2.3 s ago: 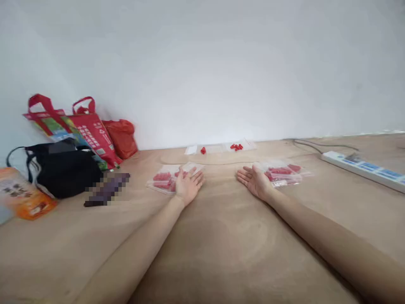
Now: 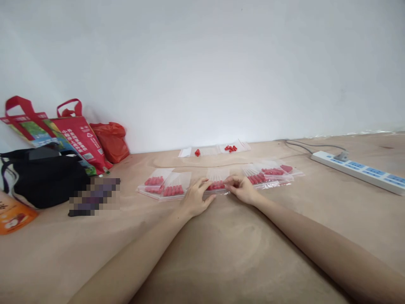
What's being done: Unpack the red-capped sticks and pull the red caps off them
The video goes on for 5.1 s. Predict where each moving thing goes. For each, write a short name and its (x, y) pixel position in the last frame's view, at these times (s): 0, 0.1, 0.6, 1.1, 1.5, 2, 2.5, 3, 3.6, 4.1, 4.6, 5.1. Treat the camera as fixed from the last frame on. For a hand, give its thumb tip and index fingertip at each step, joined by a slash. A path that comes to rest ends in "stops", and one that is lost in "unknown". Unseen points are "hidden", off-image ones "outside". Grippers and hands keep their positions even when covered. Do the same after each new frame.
clear zip bag: (217, 180) (218, 180) (217, 181) (217, 179) (217, 180) (218, 180) (220, 180) (218, 185) (218, 195) (217, 193) stops
left hand: (214, 196)/(215, 183) (215, 196)/(217, 184) (213, 191)/(214, 193) (213, 193)/(213, 197) (212, 193)/(218, 194) (213, 191)/(214, 192) (214, 192)/(217, 194) (218, 197)/(219, 199) (211, 195)/(214, 182) (214, 200)/(215, 191) (212, 200)/(213, 190) (211, 198)/(212, 191)
right hand: (225, 187)/(223, 185) (226, 183)/(225, 180) (221, 200)/(219, 190) (218, 194)/(216, 196) (218, 190)/(218, 193) (220, 190)/(220, 194) (219, 191)/(218, 194) (223, 185)/(222, 186) (231, 193)/(226, 200) (228, 189)/(230, 193) (226, 200)/(224, 183) (225, 202)/(226, 195)

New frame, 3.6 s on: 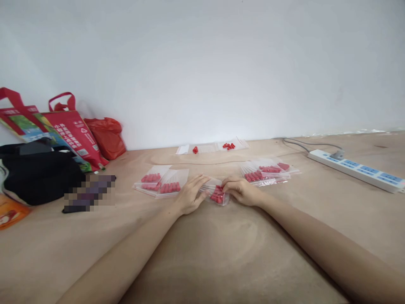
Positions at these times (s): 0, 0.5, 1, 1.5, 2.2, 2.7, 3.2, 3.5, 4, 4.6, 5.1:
clear zip bag: (215, 192) (214, 190) (213, 190) (212, 190) (205, 187) (201, 182) (201, 183) (202, 183) (201, 184) (207, 195) (205, 197)
bunch of red-capped sticks: hidden hidden hidden hidden (227, 180) (237, 173) stops
bunch of red-capped sticks: hidden hidden hidden hidden (204, 187) (199, 181) (200, 181) (200, 181) (200, 181) (205, 194) (207, 196)
left hand: (208, 192)/(211, 179) (211, 197)/(212, 188) (209, 197)/(210, 188) (208, 196)/(209, 189) (198, 192)/(198, 188) (197, 190)/(196, 181) (200, 194)/(201, 183) (200, 194)/(201, 184) (200, 194)/(201, 183) (201, 197)/(206, 192) (204, 205)/(208, 190)
right hand: (227, 191)/(223, 197) (225, 186)/(227, 190) (222, 197)/(221, 180) (221, 199)/(223, 192) (234, 178)/(234, 176) (234, 176)/(233, 175) (236, 175)/(235, 175) (235, 179)/(235, 178) (230, 179)/(233, 180) (225, 190)/(223, 190) (212, 203)/(209, 194)

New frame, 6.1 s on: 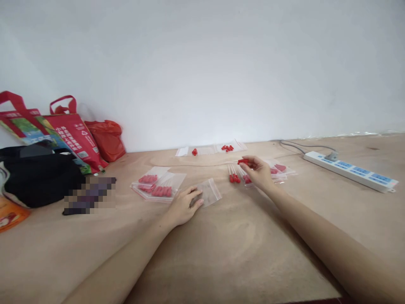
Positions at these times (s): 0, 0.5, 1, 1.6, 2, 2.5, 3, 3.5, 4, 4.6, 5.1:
clear zip bag: (205, 194) (202, 196) (201, 193) (161, 175) (159, 181) stops
clear zip bag: (166, 187) (166, 187) (166, 187) (166, 187) (175, 183) (194, 182) (202, 187) (201, 186) (204, 186) (207, 197) (209, 209)
bunch of red-capped sticks: (238, 162) (225, 173) stops
left hand: (201, 200)/(202, 193) (192, 189)/(189, 189) (190, 186)/(189, 188) (160, 187)/(166, 177) (175, 196)/(181, 201) (204, 193)/(213, 192) (199, 201)/(199, 195) (202, 193)/(203, 196) (207, 196)/(208, 200) (198, 190)/(201, 188) (205, 216)/(208, 198)
right hand: (242, 165)/(242, 158) (227, 182)/(220, 181) (225, 182)/(223, 181) (218, 192)/(215, 192) (221, 190)/(219, 191) (221, 190)/(218, 190) (218, 196)/(212, 193) (217, 193)/(213, 191) (212, 195)/(210, 198) (218, 208)/(219, 210) (220, 204)/(213, 201)

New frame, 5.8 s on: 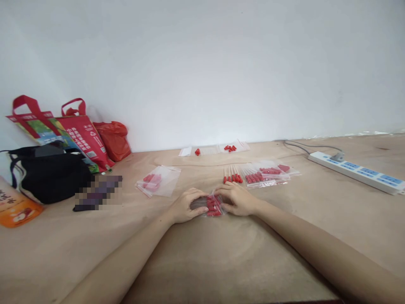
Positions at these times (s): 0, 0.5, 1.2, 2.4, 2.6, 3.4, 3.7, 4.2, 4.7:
clear zip bag: (209, 205) (208, 204) (208, 204) (198, 198) (199, 198) (205, 203) (209, 209) stops
bunch of red-capped sticks: hidden (212, 198) (215, 195) (228, 164) (220, 171) (216, 177) stops
bunch of red-capped sticks: hidden hidden hidden (199, 200) (200, 202) (205, 207) (209, 212) (211, 209) (218, 206)
left hand: (208, 209)/(211, 197) (206, 206)/(209, 197) (205, 205)/(208, 196) (196, 201)/(199, 193) (197, 202)/(200, 193) (201, 208)/(204, 196) (207, 214)/(210, 198) (206, 213)/(210, 195) (205, 217)/(209, 195)
right hand: (222, 206)/(212, 198) (218, 199)/(213, 198) (222, 197)/(217, 198) (237, 166)/(236, 166) (222, 173)/(219, 173) (219, 198)/(218, 197) (215, 218)/(211, 209) (216, 212)/(211, 208) (222, 212)/(219, 209)

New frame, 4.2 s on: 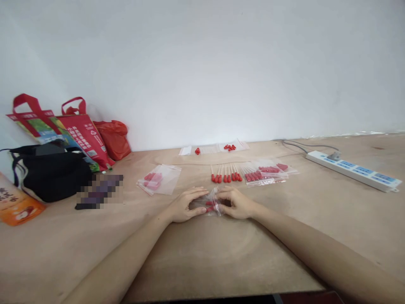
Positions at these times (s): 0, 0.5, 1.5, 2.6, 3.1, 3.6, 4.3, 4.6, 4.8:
clear zip bag: (209, 203) (212, 205) (214, 203) (211, 204) (202, 205) (160, 174) (186, 178) stops
clear zip bag: (154, 177) (154, 177) (154, 177) (154, 177) (154, 177) (154, 175) (154, 172) (155, 171) (178, 172)
bunch of red-capped sticks: (211, 206) (217, 204) (241, 162) (238, 175) stops
left hand: (206, 211)/(210, 193) (205, 214)/(209, 193) (207, 201)/(211, 189) (208, 203)/(210, 192) (198, 199)/(198, 195) (164, 176)/(161, 177) unknown
right hand: (216, 209)/(211, 206) (222, 209)/(219, 206) (246, 162)/(249, 162) (221, 214)/(215, 206) (223, 209)/(217, 204) (223, 210)/(218, 205) (223, 209)/(219, 206) (223, 209)/(219, 205) (222, 206)/(217, 203)

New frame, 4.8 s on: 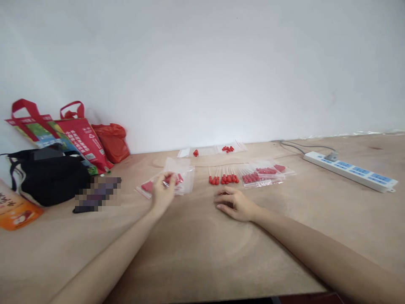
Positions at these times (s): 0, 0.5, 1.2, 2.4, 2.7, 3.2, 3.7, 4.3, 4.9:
clear zip bag: (175, 175) (198, 202) (205, 196) (203, 198) (206, 197) (204, 203) (210, 213) (210, 207) (210, 206)
left hand: (174, 175)/(175, 175) (201, 213)/(194, 191) (206, 202)/(210, 204) (208, 208)/(206, 211) (208, 208)/(212, 210) (201, 200)/(202, 205) (210, 224)/(215, 202) (209, 215)/(213, 198) (209, 214)/(213, 199)
right hand: (220, 208)/(215, 205) (217, 213)/(209, 201) (219, 201)/(217, 203) (215, 207)/(210, 210) (215, 206)/(212, 210) (214, 215)/(213, 220) (223, 205)/(222, 207) (224, 209)/(213, 196) (219, 217)/(218, 200)

